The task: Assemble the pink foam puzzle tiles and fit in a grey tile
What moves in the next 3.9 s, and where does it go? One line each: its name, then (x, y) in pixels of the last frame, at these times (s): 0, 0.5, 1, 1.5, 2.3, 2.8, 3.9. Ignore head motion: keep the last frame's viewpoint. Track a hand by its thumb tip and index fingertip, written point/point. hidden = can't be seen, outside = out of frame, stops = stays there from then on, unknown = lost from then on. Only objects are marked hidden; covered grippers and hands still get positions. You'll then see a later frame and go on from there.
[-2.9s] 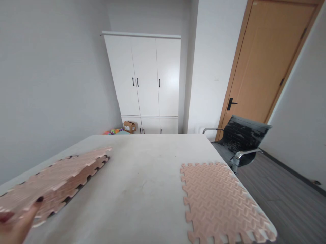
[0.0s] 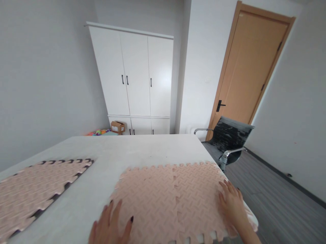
pink foam puzzle tile: (33, 188) (33, 188) (33, 188) (33, 188) (33, 188) hidden (149, 153)
left hand: (135, 217)/(132, 199) (179, 228)/(178, 210) (182, 236)/(181, 215) (177, 232)/(180, 217) unknown
right hand: (219, 194)/(217, 184) (187, 205)/(177, 195) (173, 194)/(172, 181) (176, 183)/(172, 175) (184, 196)/(179, 182) (196, 207)/(189, 197) (169, 163)/(166, 159)

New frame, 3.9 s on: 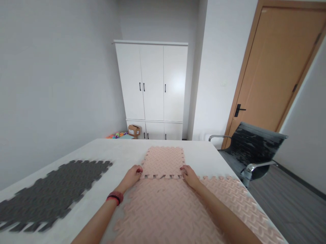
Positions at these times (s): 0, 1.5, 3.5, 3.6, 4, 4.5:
grey foam puzzle tile: (53, 188) (53, 188) hidden (95, 157) (198, 137) (209, 160)
left hand: (142, 172)/(142, 172) (163, 185)/(163, 177) unknown
right hand: (184, 174)/(181, 169) (174, 183)/(170, 180) (195, 188)/(189, 179) (199, 183)/(194, 177) (231, 154)/(222, 155) unknown

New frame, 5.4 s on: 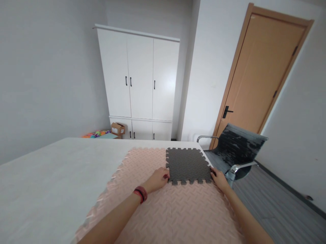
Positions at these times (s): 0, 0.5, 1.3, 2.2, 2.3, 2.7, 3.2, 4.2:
left hand: (170, 179)/(168, 179) (168, 179)/(169, 170) (169, 179)/(169, 172) (169, 178)/(168, 171) (169, 178)/(169, 170) (170, 166)/(169, 164) (169, 156)/(168, 154) (184, 175)/(186, 173)
right hand: (212, 173)/(211, 167) (212, 174)/(209, 170) (200, 190)/(194, 182) (183, 193)/(176, 185) (181, 195)/(173, 186) (179, 193)/(172, 187) (178, 194)/(171, 186) (204, 189)/(197, 181)

